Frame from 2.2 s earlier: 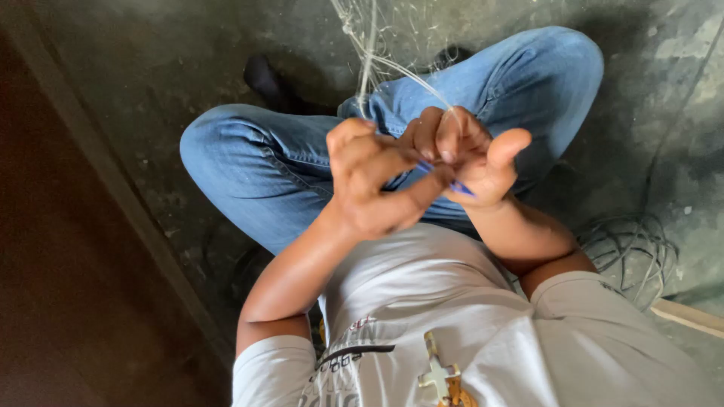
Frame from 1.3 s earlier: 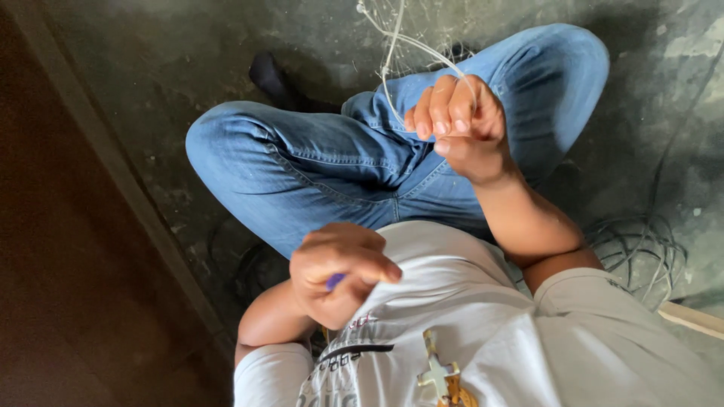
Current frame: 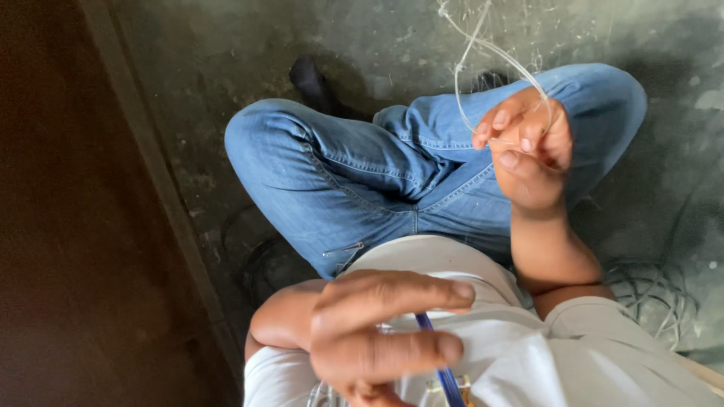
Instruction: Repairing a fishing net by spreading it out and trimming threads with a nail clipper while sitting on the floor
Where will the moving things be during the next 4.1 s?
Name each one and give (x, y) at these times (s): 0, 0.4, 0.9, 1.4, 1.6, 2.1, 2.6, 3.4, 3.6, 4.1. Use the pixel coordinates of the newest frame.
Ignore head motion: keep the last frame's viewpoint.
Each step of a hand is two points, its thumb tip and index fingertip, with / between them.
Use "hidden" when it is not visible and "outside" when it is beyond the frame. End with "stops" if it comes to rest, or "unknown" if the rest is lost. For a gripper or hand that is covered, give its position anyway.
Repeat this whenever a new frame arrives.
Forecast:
white fishing net: (486, 54) (471, 53) (465, 37) (475, 34) (465, 36) (450, 36) (445, 39) (438, 37) (455, 25) (402, 1)
blue netting needle: (439, 362) (454, 360) stops
silver nail clipper: hidden hidden hidden (396, 268) (391, 183) (426, 112) (430, 119) (427, 125) (400, 178) hidden
left hand: outside/(453, 345) (381, 196)/(370, 199) (341, 256)/(340, 249) (399, 272)/(405, 263) (388, 183)/(401, 173) (419, 99)/(441, 110) (422, 105)/(443, 118) (423, 113)/(435, 123) (401, 167)/(401, 180) (365, 263)/(358, 238)
right hand: (504, 156)/(527, 149) (481, 133)/(513, 134) (463, 89)/(491, 98) (470, 80)/(496, 91) (464, 90)/(491, 93) (437, 93)/(477, 88) (429, 110)/(470, 98) (436, 109)/(473, 106) (495, 75)/(480, 77) (460, 69)/(455, 64)

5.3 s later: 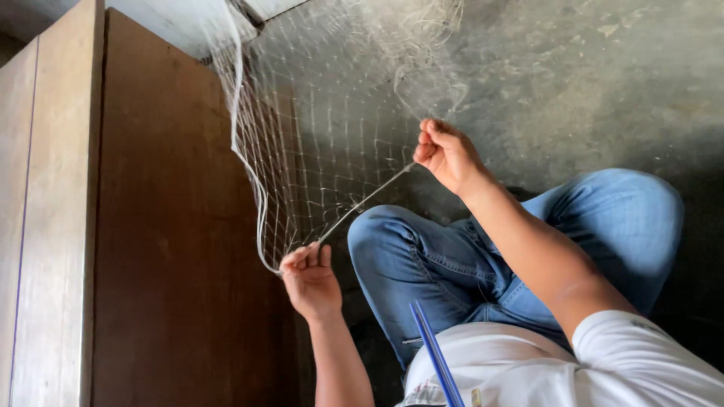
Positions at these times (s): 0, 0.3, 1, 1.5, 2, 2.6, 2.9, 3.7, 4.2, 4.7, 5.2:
white fishing net: (334, 124) (366, 91) (385, 59) (362, 97) (371, 100) (366, 100) (359, 104) (400, 108) (395, 118) (376, 123) (366, 127)
left hand: (285, 267)/(296, 259) (299, 230)/(309, 223) (325, 197)/(347, 182) (311, 196)/(327, 189) (310, 194)/(315, 186) (324, 190)/(341, 198) (305, 205)/(316, 205) (366, 179)/(371, 173) (365, 178)/(371, 168) (351, 182)/(357, 179) (356, 183)/(371, 179)
right hand: (429, 124)/(425, 124) (457, 124)/(452, 124) (398, 168)/(401, 164) (471, 119)/(470, 122) (485, 112)/(485, 114) (418, 163)/(418, 161) (469, 125)/(473, 126) (423, 170)/(425, 169) (420, 170)/(418, 185) (465, 134)/(458, 138) (419, 180)/(423, 175)

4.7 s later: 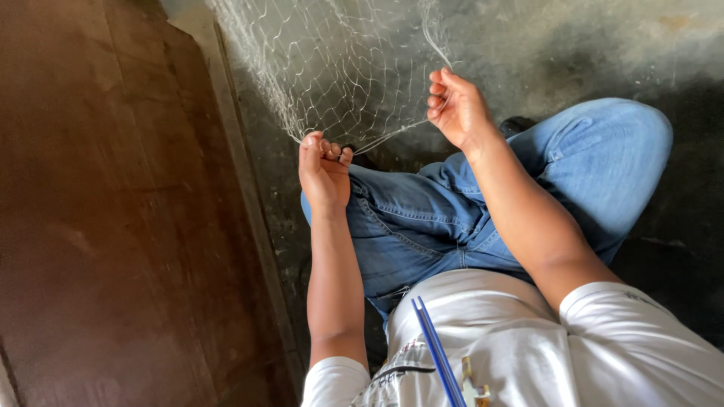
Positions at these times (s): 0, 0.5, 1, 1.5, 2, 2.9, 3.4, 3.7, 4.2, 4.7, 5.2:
white fishing net: (334, 62) (321, 67) (364, 61) (310, 53) (368, 42) (265, 66) (229, 72) (338, 48) (259, 59) (236, 60) (209, 67)
left hand: (312, 141)/(318, 136) (318, 142)/(335, 136) (345, 133)/(356, 123) (268, 167)/(279, 164) (334, 140)/(332, 131) (226, 228)/(245, 221) (181, 250)/(184, 239) (315, 179)/(355, 168) (205, 237)/(226, 250) (188, 254)/(209, 258) (171, 268)/(190, 270)
right hand: (441, 70)/(433, 76) (390, 130)/(394, 124) (398, 111)/(397, 104) (438, 73)/(440, 72) (426, 81)/(430, 78) (453, 66)/(461, 64) (445, 71)/(458, 66) (369, 161)/(374, 154) (476, 52)/(489, 48) (459, 58)/(479, 54) (440, 64)/(453, 65)

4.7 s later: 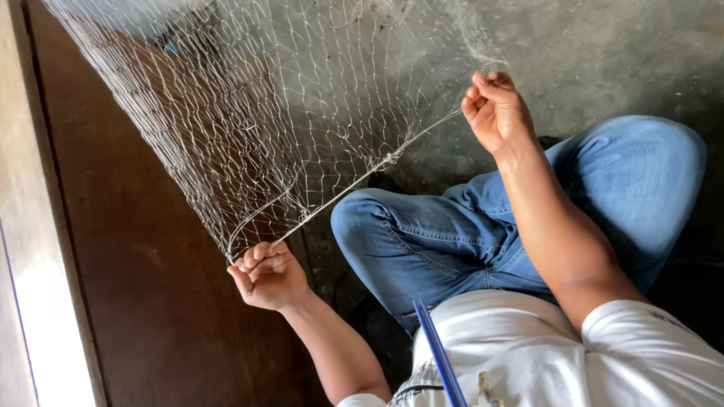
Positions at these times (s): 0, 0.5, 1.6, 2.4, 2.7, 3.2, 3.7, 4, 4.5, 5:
white fishing net: (271, 102) (251, 109) (239, 115) (350, 64) (325, 76) (319, 96) (309, 102) (308, 109) (272, 115) (274, 94)
left hand: (232, 266)/(248, 270) (218, 279)/(233, 281) (203, 290)/(219, 291) (315, 215)/(353, 193) (311, 189)/(321, 182) (298, 213)/(322, 193) (302, 223)/(311, 214) (281, 231)/(286, 224) (251, 250)/(252, 242) (250, 239)/(256, 231)
right hand: (475, 82)/(494, 77) (458, 89)/(471, 88) (484, 71)/(494, 71) (402, 142)/(409, 139) (404, 158)/(412, 151) (437, 110)/(445, 109) (420, 147)/(406, 142) (436, 117)/(432, 118) (455, 99)/(458, 96) (433, 115)/(438, 115)

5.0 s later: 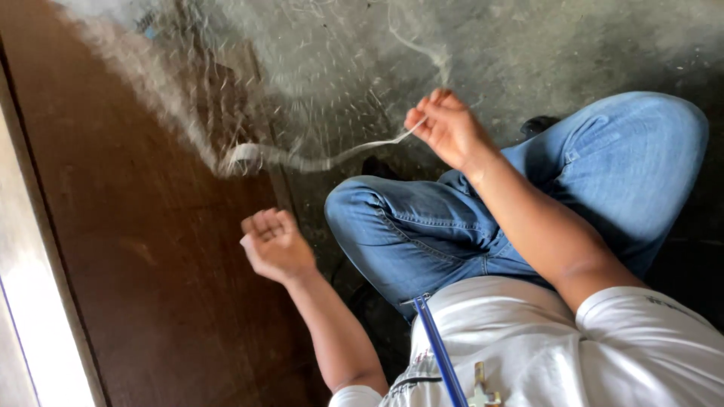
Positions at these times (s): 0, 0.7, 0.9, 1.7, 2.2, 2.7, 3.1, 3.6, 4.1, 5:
white fishing net: (260, 79) (316, 82) (309, 92) (191, 141) (178, 137) (311, 81) (284, 110) (291, 106) (272, 115) (277, 126)
left hand: (244, 231)/(249, 222) (333, 177)/(333, 176) (301, 192)/(301, 204) (153, 323)/(162, 318) (171, 307)/(180, 302) (308, 187)/(348, 173) (267, 216)/(270, 205) (285, 211)/(287, 206) (251, 233)/(259, 225) (265, 237)/(273, 221)
right hand: (427, 97)/(432, 97) (424, 112)/(437, 109) (433, 97)/(447, 95) (448, 49)/(465, 37) (427, 67)/(369, 83) (359, 174)/(345, 170) (368, 146)/(367, 144) (368, 153)/(374, 152) (393, 111)/(397, 111) (365, 172)/(365, 173)

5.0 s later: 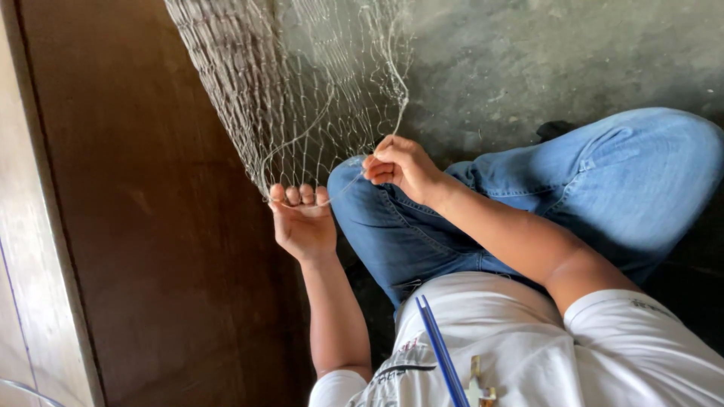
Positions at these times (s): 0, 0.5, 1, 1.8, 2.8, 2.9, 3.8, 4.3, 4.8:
white fishing net: (294, 90) (353, 66) (339, 71) (297, 84) (253, 90) (241, 89) (219, 97) (369, 4) (326, 33)
left hand: (267, 204)/(277, 189) (353, 172)/(354, 159) (342, 177)/(343, 177) (282, 187)/(293, 195) (228, 218)/(235, 211) (207, 230)/(215, 224) (164, 253)/(170, 252) (314, 154)/(348, 137) (253, 179)/(272, 179)
right hand: (377, 152)/(377, 154) (376, 172)/(377, 174) (368, 172)/(367, 166) (389, 124)/(387, 121) (422, 91)/(421, 93) (440, 79)/(441, 79) (489, 50)/(486, 46) (462, 76)/(443, 83) (437, 78)/(428, 83)

